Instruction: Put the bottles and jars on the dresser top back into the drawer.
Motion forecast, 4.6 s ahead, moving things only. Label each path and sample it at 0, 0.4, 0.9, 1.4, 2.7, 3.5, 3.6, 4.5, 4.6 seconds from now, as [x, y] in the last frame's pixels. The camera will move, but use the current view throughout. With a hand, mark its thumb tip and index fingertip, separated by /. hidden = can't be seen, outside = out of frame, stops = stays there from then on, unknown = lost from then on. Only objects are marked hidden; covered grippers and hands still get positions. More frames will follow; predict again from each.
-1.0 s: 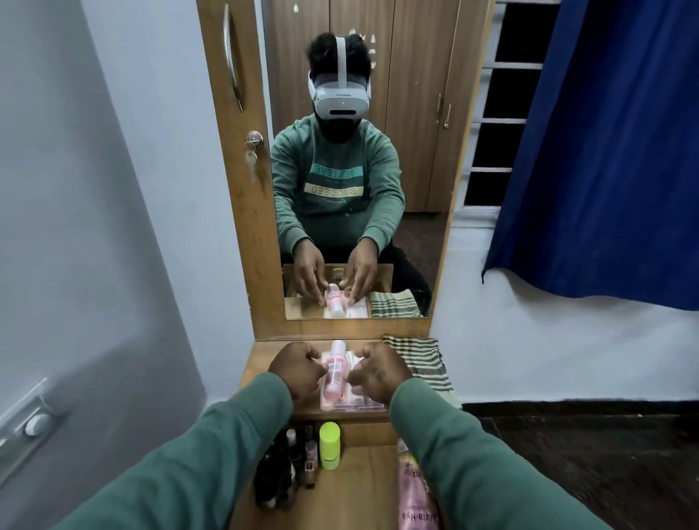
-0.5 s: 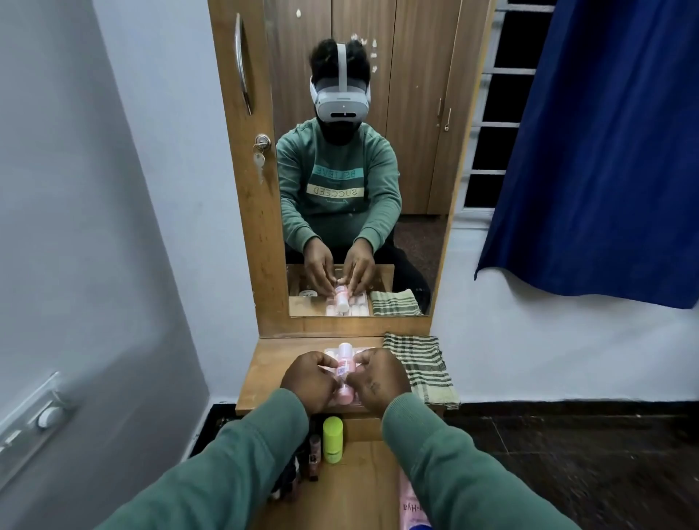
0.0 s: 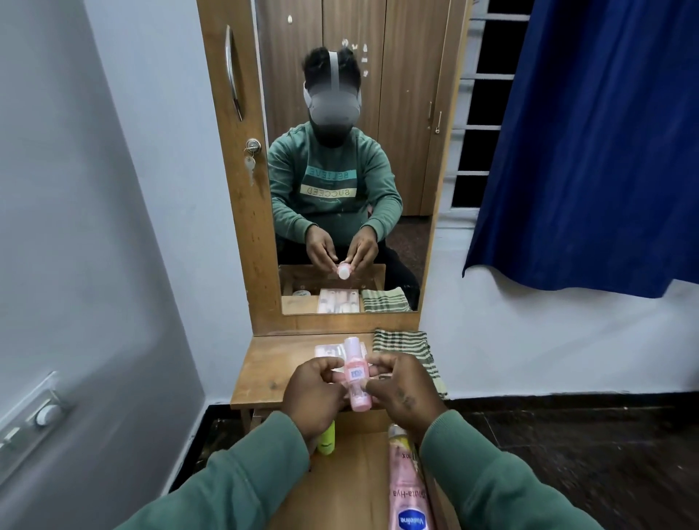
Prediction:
small pink bottle with white cap: [356, 374] [381, 454] [373, 459] [366, 460] [373, 458] stops
clear plastic compartment box: [336, 361] [336, 361] [336, 361] [336, 361] [344, 368] [341, 478] [342, 492] [331, 511] [332, 512]
left hand: [347, 388]/[350, 367] [373, 486]/[387, 459] [374, 487]/[386, 462] [370, 486]/[383, 470] [315, 373]/[312, 360] [296, 506]/[319, 468] [297, 516]/[310, 488] [304, 524]/[301, 511] [304, 524]/[301, 510]
right hand: [360, 387]/[363, 363] [390, 473]/[386, 442] [372, 444]/[389, 432] [377, 464]/[374, 456] [370, 360]/[367, 361] [384, 468]/[372, 467] [381, 484]/[369, 481] [366, 497]/[354, 502] [363, 497]/[354, 502]

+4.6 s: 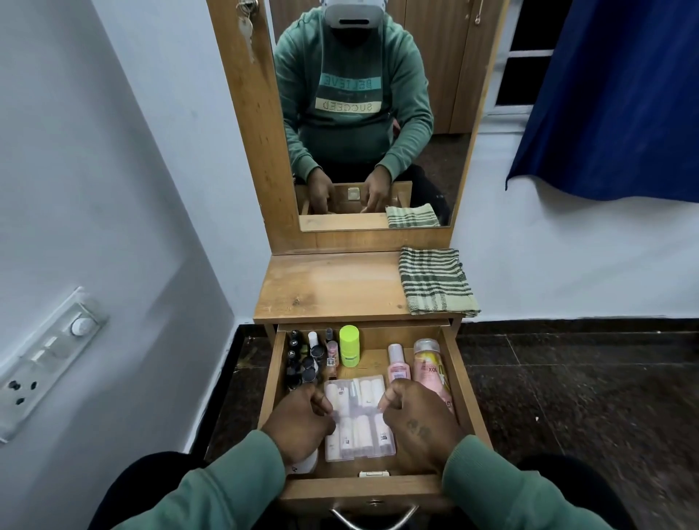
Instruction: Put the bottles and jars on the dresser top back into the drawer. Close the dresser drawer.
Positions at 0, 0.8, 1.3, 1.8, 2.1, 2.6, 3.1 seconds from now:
wooden dresser drawer: [366, 413] [366, 413] [368, 407] [368, 394] [368, 374] [369, 349] [366, 344]
left hand: [332, 426]/[328, 415] outside outside/[381, 508] [366, 507]/[380, 480] [368, 461]/[375, 445] [362, 398]/[371, 385] [356, 353]/[365, 344]
right hand: [389, 406]/[380, 409] [404, 523]/[396, 504] outside/[384, 521] [389, 502]/[377, 486] [386, 455]/[378, 453] [377, 389]/[371, 392] [381, 353]/[370, 354]

